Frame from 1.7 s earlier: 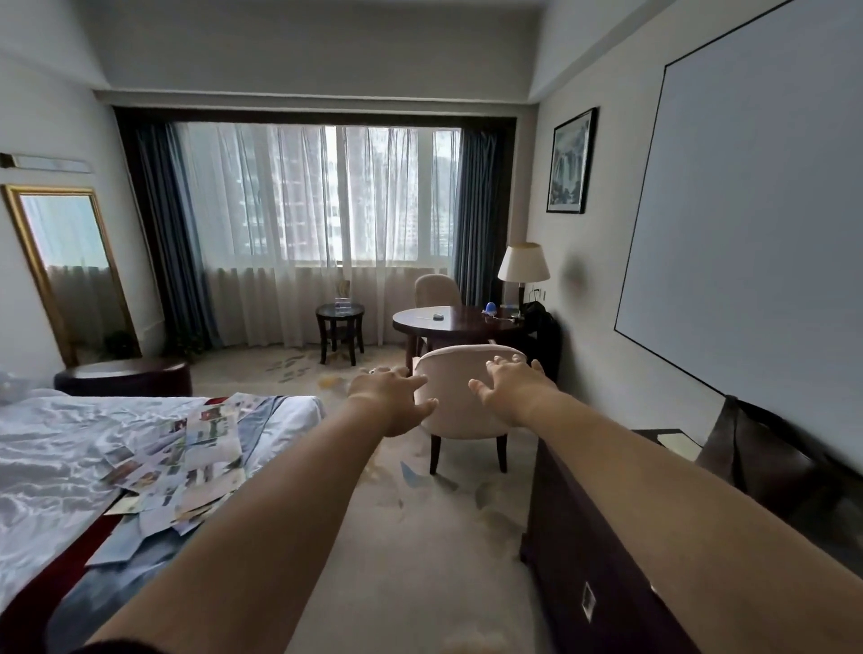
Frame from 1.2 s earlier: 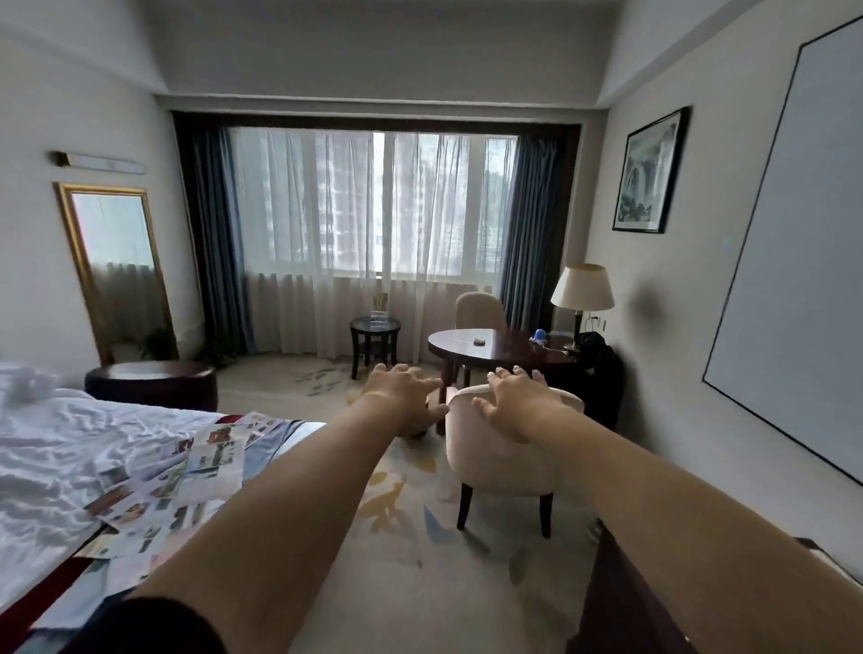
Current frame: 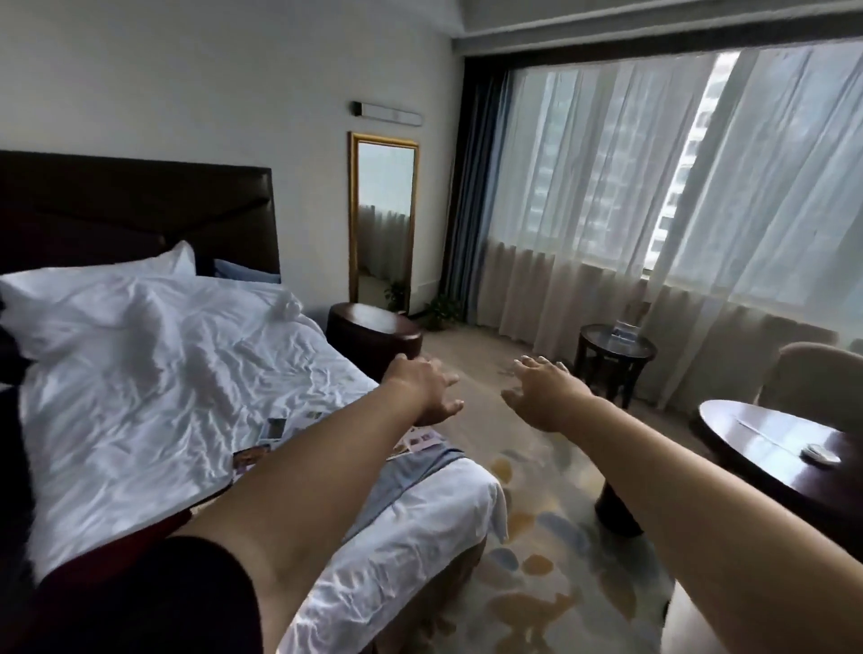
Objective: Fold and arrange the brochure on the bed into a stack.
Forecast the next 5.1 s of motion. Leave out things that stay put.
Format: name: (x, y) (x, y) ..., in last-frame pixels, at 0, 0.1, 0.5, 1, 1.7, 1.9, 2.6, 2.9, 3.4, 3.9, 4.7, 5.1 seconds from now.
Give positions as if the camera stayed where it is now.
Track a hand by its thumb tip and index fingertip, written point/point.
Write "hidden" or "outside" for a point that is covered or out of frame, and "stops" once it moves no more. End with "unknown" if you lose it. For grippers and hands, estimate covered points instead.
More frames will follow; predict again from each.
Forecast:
pink brochure with red monument cover: (358, 467) (358, 467) (358, 467) (358, 467) (358, 467) (358, 467) (359, 536) (358, 532) (365, 531) (358, 530) (347, 526) (366, 511)
left hand: (465, 402)/(456, 373) (442, 387)/(430, 363) (348, 362)/(333, 347) (282, 404)/(270, 396) (287, 533)/(272, 534) (302, 546)/(278, 541) (285, 552)/(256, 545) (267, 547)/(228, 556) (261, 546)/(223, 553) (246, 554)/(217, 560) (213, 538)/(202, 529) (263, 501)/(245, 495)
right hand: (501, 391)/(514, 363) (473, 371)/(484, 350) (359, 358)/(359, 343) (289, 409)/(287, 396) (299, 520)/(292, 519) (308, 536)/(297, 531) (296, 561)/(289, 535) (300, 538)/(289, 524) (299, 538)/(290, 520) (275, 559)/(264, 542) (276, 547)/(265, 532) (322, 518)/(311, 500)

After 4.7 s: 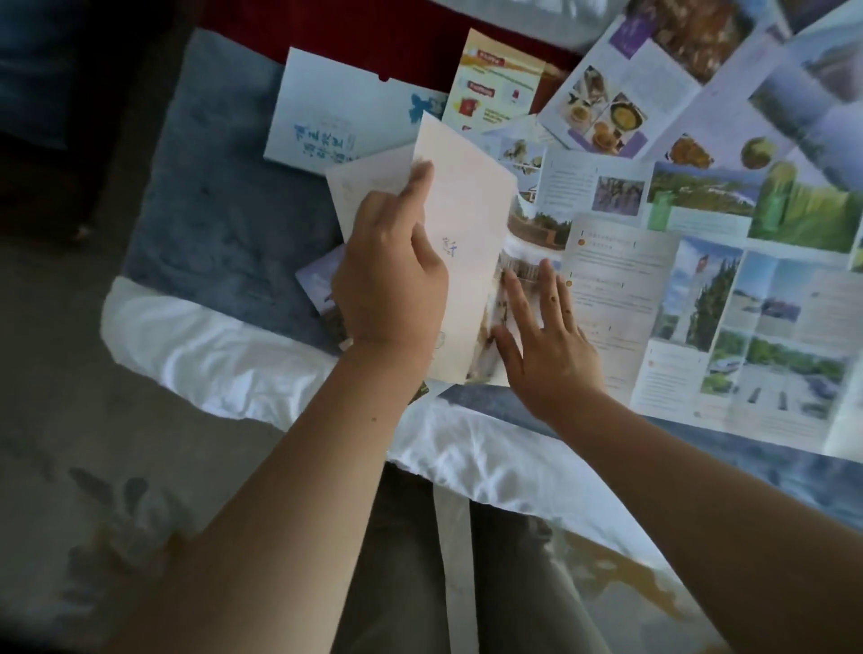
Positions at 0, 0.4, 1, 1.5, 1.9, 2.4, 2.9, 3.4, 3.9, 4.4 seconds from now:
pink brochure with red monument cover: (634, 313) (725, 336) (737, 339) (682, 316) (511, 267) (482, 265) (489, 248) (489, 250) (536, 274) (612, 309)
left hand: (406, 215)/(410, 161) (563, 253)/(554, 183) (672, 343)/(656, 286) (584, 318)/(598, 268) (429, 280)/(404, 221) (391, 283)/(336, 218) (391, 270)/(333, 213) (403, 264)/(341, 185) (482, 269)/(439, 185) (610, 316)/(587, 227)
right hand: (500, 322)/(518, 269) (612, 369)/(645, 311) (658, 407)/(677, 361) (594, 383)/(618, 341) (429, 345)/(436, 300) (404, 336)/(411, 289) (406, 272)/(433, 214) (411, 267)/(429, 215) (511, 316)/(535, 265) (629, 364)/(684, 327)

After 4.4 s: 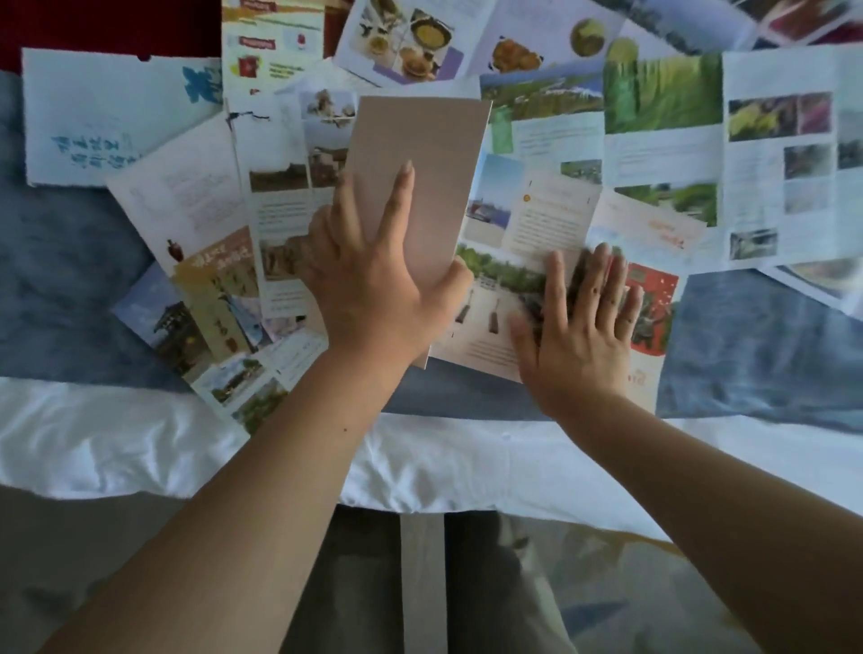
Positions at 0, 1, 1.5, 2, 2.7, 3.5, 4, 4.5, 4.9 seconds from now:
pink brochure with red monument cover: (492, 256) (597, 288) (593, 287) (578, 286) (443, 179) (398, 225) (316, 225) (137, 259) (50, 308)
left hand: (457, 259)/(400, 164) (598, 305)/(558, 233) (594, 305)/(560, 235) (593, 321)/(566, 234) (411, 247)/(398, 178) (388, 280)/(389, 228) (320, 274)/(324, 220) (157, 296)/(152, 254) (65, 343)/(62, 306)
right hand: (521, 310)/(567, 253) (618, 332)/(649, 283) (613, 326)/(656, 280) (606, 321)/(636, 272) (452, 280)/(465, 218) (414, 297)/(431, 235) (347, 304)/(354, 238) (174, 341)/(166, 272) (93, 391)/(82, 331)

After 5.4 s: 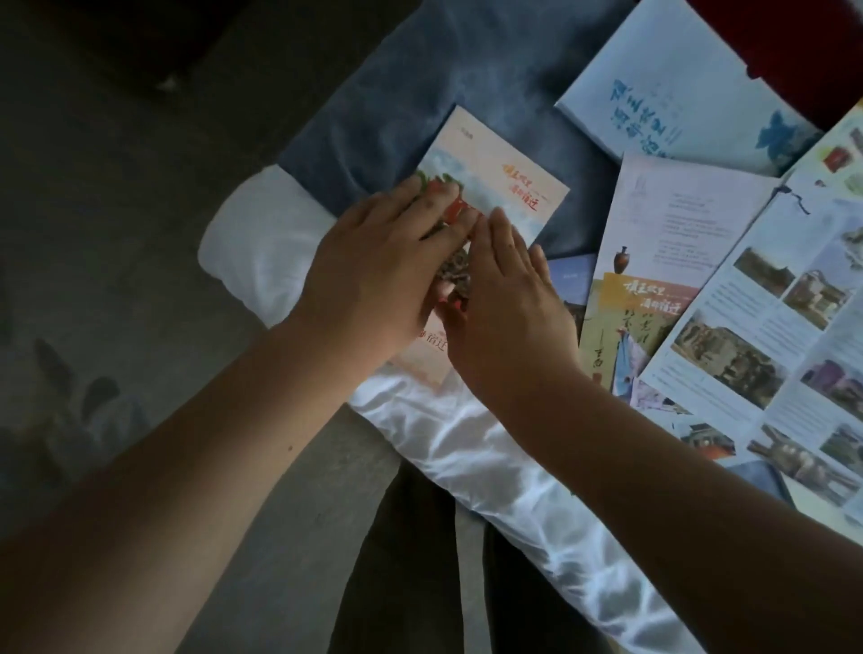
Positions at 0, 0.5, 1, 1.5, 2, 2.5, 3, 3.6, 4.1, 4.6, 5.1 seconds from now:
pink brochure with red monument cover: (458, 229) (462, 227) (409, 235) stops
pale green brochure with blossom cover: (789, 337) (789, 337) (789, 337) outside outside outside outside outside outside outside outside
left hand: (442, 280)/(463, 202) (443, 293)/(464, 214) (514, 281)/(539, 184) (806, 432)/(822, 349) (780, 432)/(796, 345) (722, 404)/(703, 293) (724, 353)/(693, 246) (856, 438)/outside (854, 476)/outside outside (833, 451)/(839, 337)
right hand: (439, 291)/(487, 203) (437, 292)/(476, 228) (591, 377)/(571, 302) (828, 496)/(854, 443) (813, 504)/(850, 455) (768, 491)/(782, 445) (761, 494)/(784, 442) (762, 500)/(788, 443) (840, 556)/outside (857, 573)/outside (779, 516)/(837, 470)

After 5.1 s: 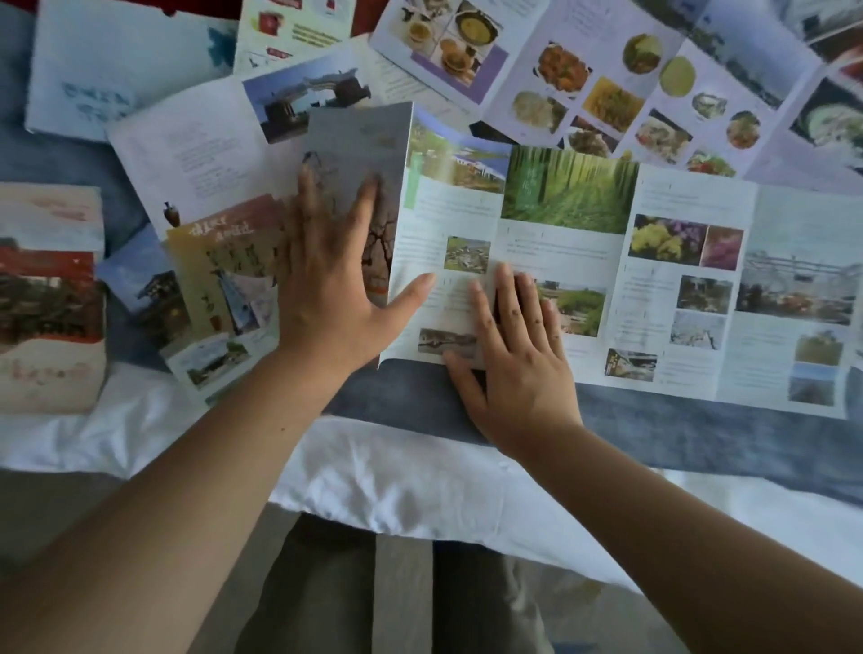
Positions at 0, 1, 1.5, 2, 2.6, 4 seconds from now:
pale green brochure with blossom cover: (566, 263) (630, 275) (673, 286) (663, 286) (525, 278) (407, 256)
left hand: (427, 271)/(361, 177) (519, 288)/(505, 171) (600, 290)/(610, 199) (598, 297)/(601, 230) (463, 292)/(458, 226) (376, 288)/(279, 193)
right hand: (455, 349)/(486, 281) (598, 336)/(629, 277) (616, 341)/(627, 284) (616, 348)/(630, 290) (480, 352)/(486, 286) (443, 326)/(468, 259)

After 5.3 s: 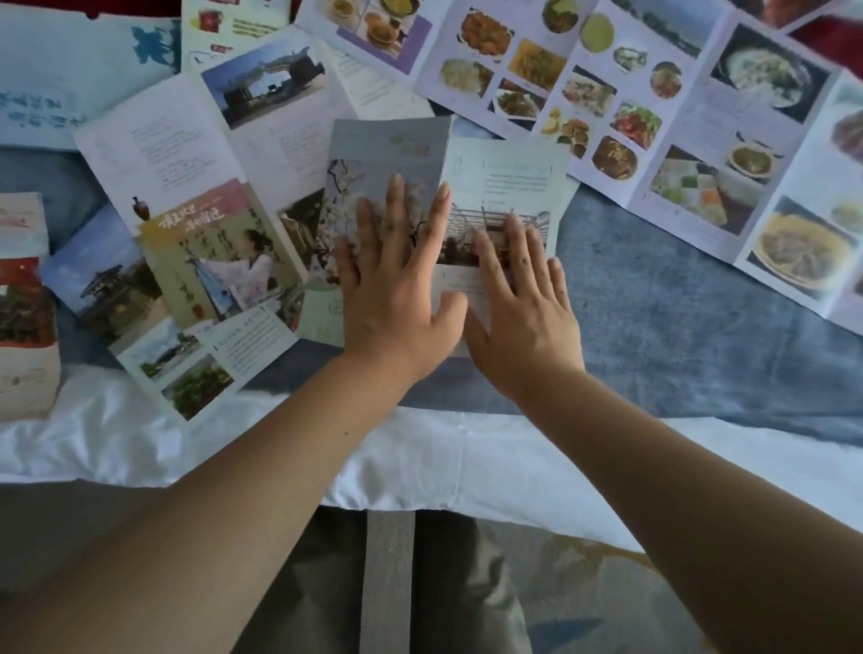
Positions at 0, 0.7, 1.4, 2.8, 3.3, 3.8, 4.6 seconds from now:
pale green brochure with blossom cover: (438, 236) (532, 253) (553, 267) (407, 241) (167, 230) outside outside
left hand: (450, 289)/(436, 187) (557, 302)/(560, 209) (576, 310)/(581, 254) (363, 270)/(345, 207) (127, 298)/(84, 213) outside outside
right hand: (459, 298)/(488, 228) (594, 310)/(619, 260) (598, 313)/(620, 267) (412, 309)/(453, 243) (196, 304)/(219, 230) (6, 366)/outside (5, 362)/(8, 287)

